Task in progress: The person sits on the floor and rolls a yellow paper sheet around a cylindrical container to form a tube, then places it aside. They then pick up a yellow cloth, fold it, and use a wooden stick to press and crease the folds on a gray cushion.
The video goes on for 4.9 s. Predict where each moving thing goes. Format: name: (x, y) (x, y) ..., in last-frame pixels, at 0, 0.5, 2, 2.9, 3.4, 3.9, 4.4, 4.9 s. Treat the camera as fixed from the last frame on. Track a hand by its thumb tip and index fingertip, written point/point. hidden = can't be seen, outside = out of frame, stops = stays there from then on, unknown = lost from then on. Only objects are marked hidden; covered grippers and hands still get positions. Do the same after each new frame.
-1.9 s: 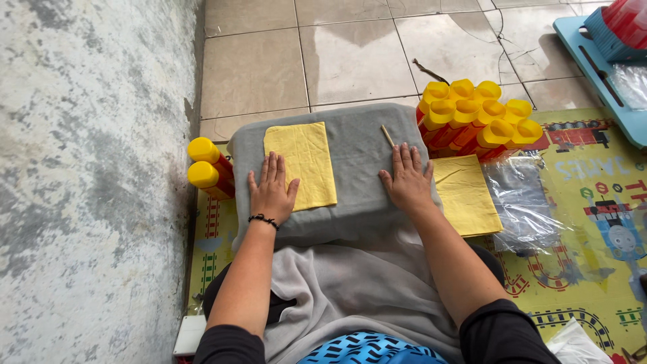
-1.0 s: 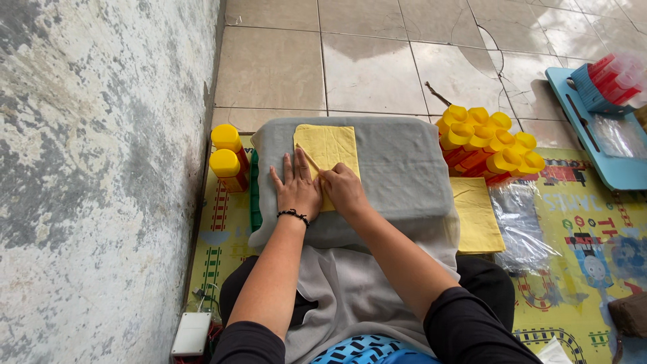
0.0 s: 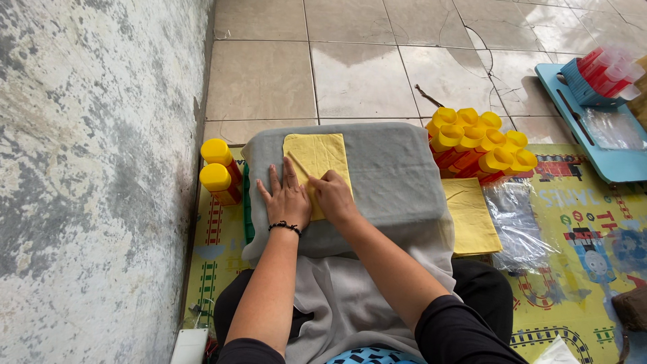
thin wooden stick: (311, 178) (344, 162) (343, 165) (414, 169) stops
left hand: (300, 187)/(285, 159) (301, 187)/(290, 158) (299, 187)/(289, 158) (298, 186)/(289, 159) (276, 179)/(258, 158) (274, 180)/(260, 159) (289, 181)/(281, 158) (290, 178)/(278, 155)
right hand: (317, 188)/(309, 179) (350, 175)/(345, 165) (346, 178)/(343, 169) (415, 176)/(414, 167) (293, 221)/(289, 194) (298, 203)/(293, 190) (311, 190)/(301, 181) (313, 202)/(298, 178)

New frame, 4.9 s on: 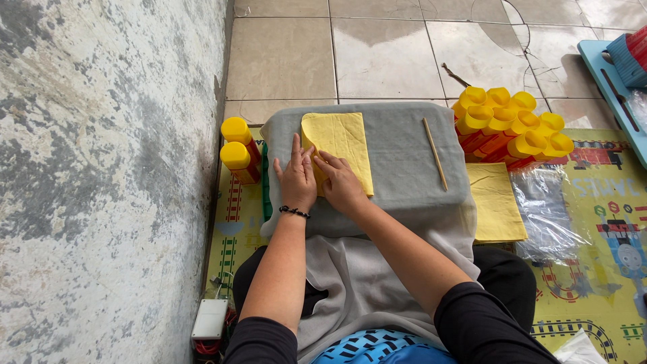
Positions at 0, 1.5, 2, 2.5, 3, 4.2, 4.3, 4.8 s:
yellow cloth: (338, 155) (360, 155) (360, 155) (363, 156) (364, 156) (371, 154) stops
left hand: (306, 157)/(295, 133) (344, 170)/(320, 145) (345, 171)/(321, 144) (352, 161)/(323, 127) (349, 153)/(320, 124) (348, 160)/(327, 126) (350, 150)/(337, 120) (355, 146)/(353, 124)
right hand: (328, 181)/(314, 157) (419, 180)/(424, 154) (413, 162)/(420, 139) (422, 152)/(415, 134) (420, 153)/(419, 130) (378, 178)/(394, 137) (382, 159)/(394, 128) (360, 147)/(359, 125)

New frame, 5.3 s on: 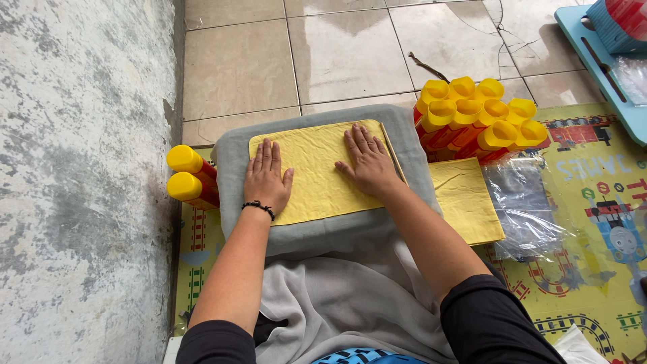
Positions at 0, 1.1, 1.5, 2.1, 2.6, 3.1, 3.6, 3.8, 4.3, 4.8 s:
thin wooden stick: (395, 159) (395, 159) (395, 152) (285, 169) (295, 168) (352, 156) (375, 153) (375, 153) (285, 168) (319, 157)
left hand: (291, 170)/(276, 145) (286, 187)/(257, 156) (282, 184)/(265, 158) (271, 181)/(259, 156) (271, 187)/(259, 160) (274, 187)/(256, 161) (275, 189)/(256, 165) (274, 177)/(258, 152) (277, 167)/(270, 142) (277, 167)/(269, 143)
right hand: (336, 165)/(346, 133) (365, 160)/(380, 132) (394, 160)/(392, 148) (291, 174)/(285, 155) (303, 176)/(297, 166) (355, 162)/(351, 155) (380, 161)/(376, 150) (382, 159)/(376, 145) (292, 177)/(288, 167) (326, 167)/(323, 158)

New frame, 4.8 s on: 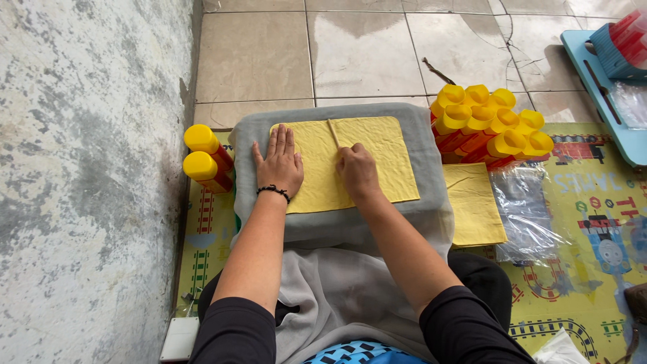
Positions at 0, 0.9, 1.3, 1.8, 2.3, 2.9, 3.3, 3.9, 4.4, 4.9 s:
thin wooden stick: (339, 150) (404, 150) (403, 148) (306, 158) (366, 149) (400, 150) (410, 151) (309, 157) (354, 149) (391, 149)
right hand: (342, 160)/(340, 152) (401, 158)/(400, 150) (402, 157)/(401, 145) (312, 172)/(305, 160) (367, 162)/(363, 149) (399, 163)/(396, 148) (408, 162)/(407, 146) (315, 170)/(307, 158) (358, 163)/(353, 151) (390, 161)/(388, 149)

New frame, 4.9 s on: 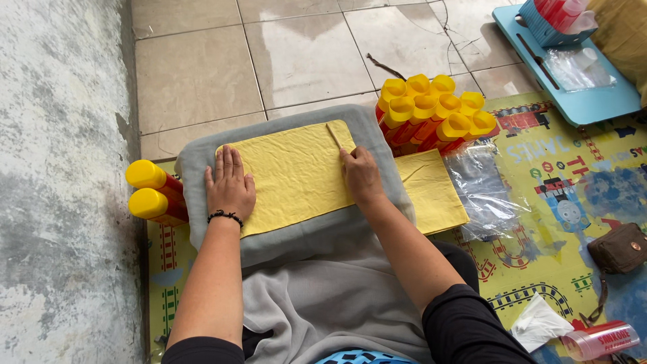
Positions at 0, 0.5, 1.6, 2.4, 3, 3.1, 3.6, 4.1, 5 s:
thin wooden stick: (342, 151) (359, 150) (273, 175) (353, 146) (363, 153) stops
left hand: (249, 177)/(235, 152) (249, 176)/(235, 151) (249, 178)/(236, 152) (251, 177)/(236, 152) (241, 171)/(223, 143) (252, 165)/(244, 140) (295, 167)/(277, 146) (283, 169)/(259, 149) (284, 175)/(251, 153)
right hand: (345, 163)/(340, 152) (360, 159)/(356, 147) (284, 189)/(274, 176) (357, 159)/(351, 146) (338, 153)/(330, 137) (315, 155)/(307, 135) (299, 167)/(299, 141) (296, 181)/(308, 140) (292, 187)/(305, 141)

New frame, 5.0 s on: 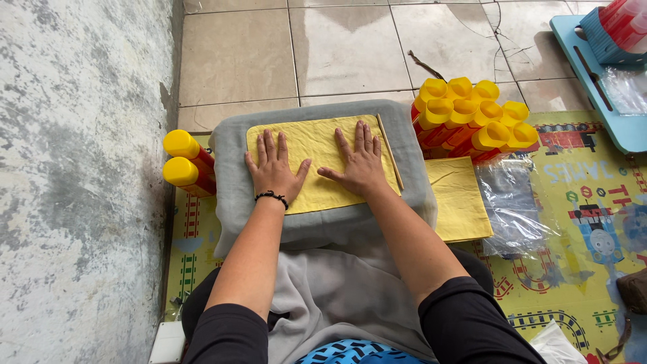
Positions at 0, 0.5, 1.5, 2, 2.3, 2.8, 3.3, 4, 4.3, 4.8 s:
thin wooden stick: (390, 152) (390, 152) (390, 152) (390, 152) (390, 152) (390, 152) (392, 141) (307, 158) (298, 163) (334, 149)
left hand: (311, 161)/(282, 135) (307, 158)/(280, 133) (312, 163)/(283, 134) (309, 165)/(296, 137) (301, 172)/(276, 135) (296, 164)/(271, 134) (297, 167)/(271, 140) (281, 156)/(275, 134) (280, 157)/(270, 131) (287, 160)/(273, 135)
right hand: (317, 174)/(336, 130) (315, 168)/(334, 129) (320, 176)/(344, 128) (312, 172)/(313, 141) (321, 179)/(331, 135) (369, 145)/(373, 126) (393, 151)/(389, 136) (320, 172)/(311, 161) (311, 174)/(301, 166) (339, 163)/(333, 151)

